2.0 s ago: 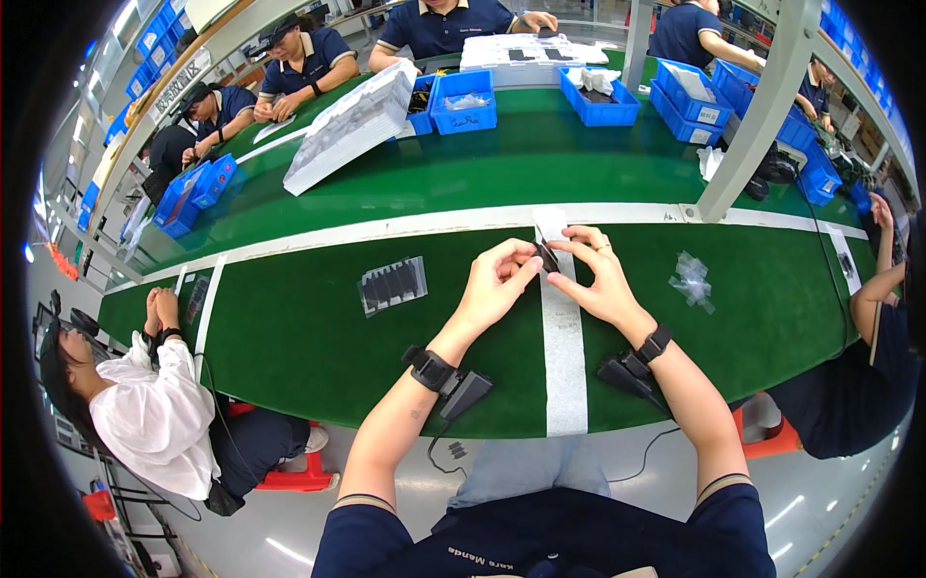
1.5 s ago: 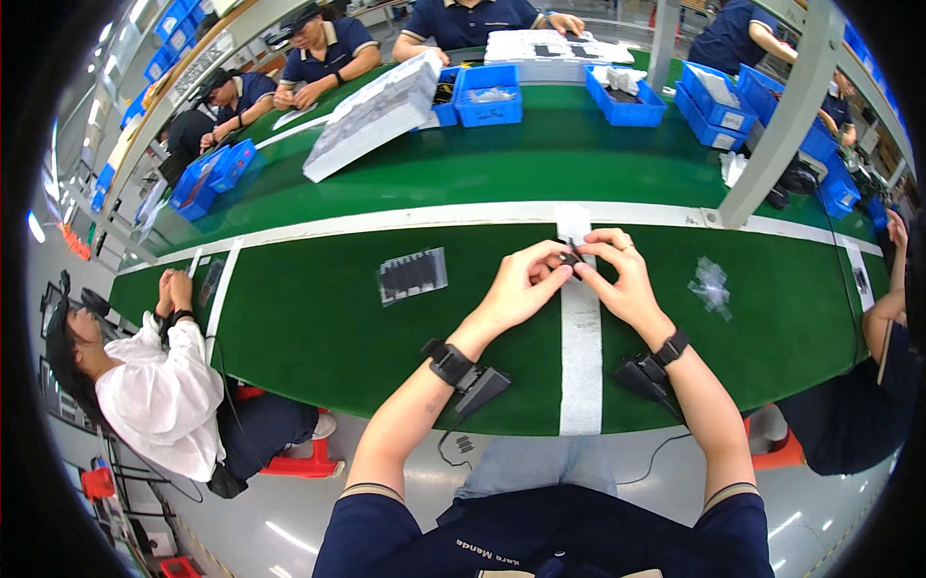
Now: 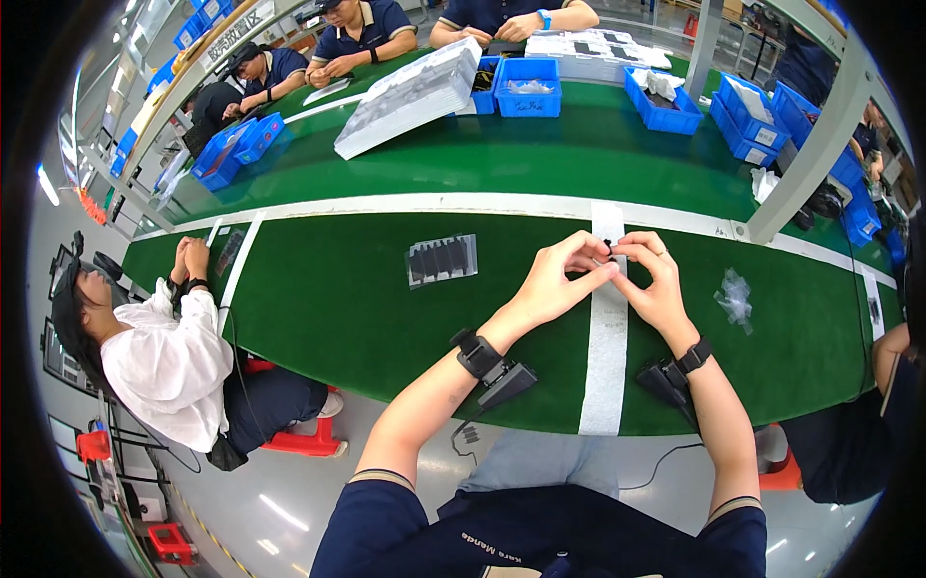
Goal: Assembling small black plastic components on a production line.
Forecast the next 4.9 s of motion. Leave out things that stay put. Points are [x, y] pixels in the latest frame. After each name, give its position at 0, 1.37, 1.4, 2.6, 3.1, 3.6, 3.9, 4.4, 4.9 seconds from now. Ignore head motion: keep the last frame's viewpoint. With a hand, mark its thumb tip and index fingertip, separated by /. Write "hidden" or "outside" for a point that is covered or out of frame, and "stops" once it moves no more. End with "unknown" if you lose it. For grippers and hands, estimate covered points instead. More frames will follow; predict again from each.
left hand: [613, 271]/[608, 252] [600, 264]/[588, 225] [602, 264]/[591, 226] [597, 263]/[594, 240] [598, 269]/[597, 251] unknown

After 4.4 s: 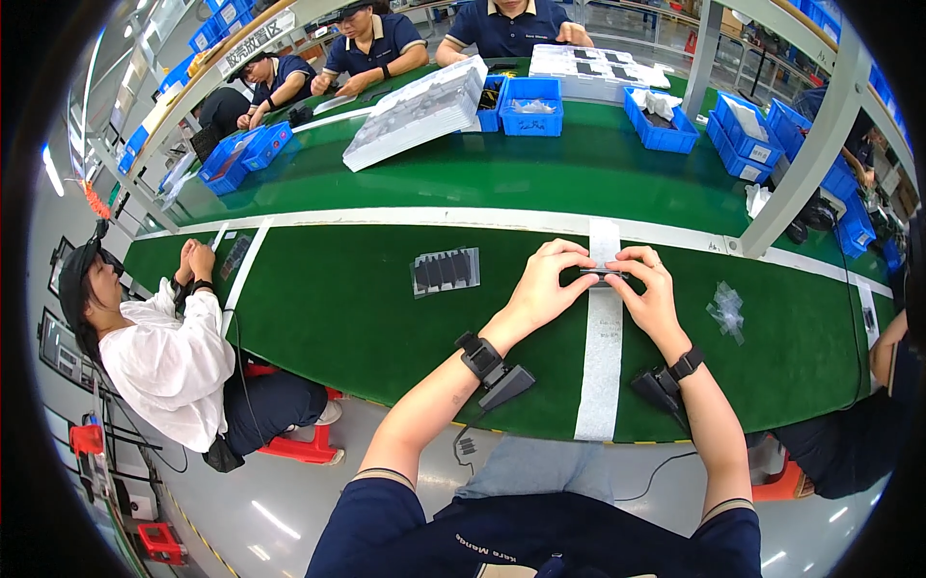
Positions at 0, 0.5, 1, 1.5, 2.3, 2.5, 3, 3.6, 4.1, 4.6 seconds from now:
left hand: [594, 280]/[592, 264] [592, 280]/[592, 263] [595, 273]/[579, 221] [593, 273]/[580, 227] [590, 270]/[586, 236] [593, 271]/[594, 244] [591, 276]/[591, 261] [589, 272]/[570, 235] [590, 278]/[577, 243] [592, 275]/[579, 242]
right hand: [608, 280]/[611, 265] [606, 282]/[609, 264] [618, 270]/[620, 255] [611, 279]/[620, 240] [606, 280]/[611, 254] [608, 279]/[611, 256] [606, 279]/[609, 260] [608, 284]/[610, 268] [703, 433]/[655, 404] [453, 337]/[300, 206]

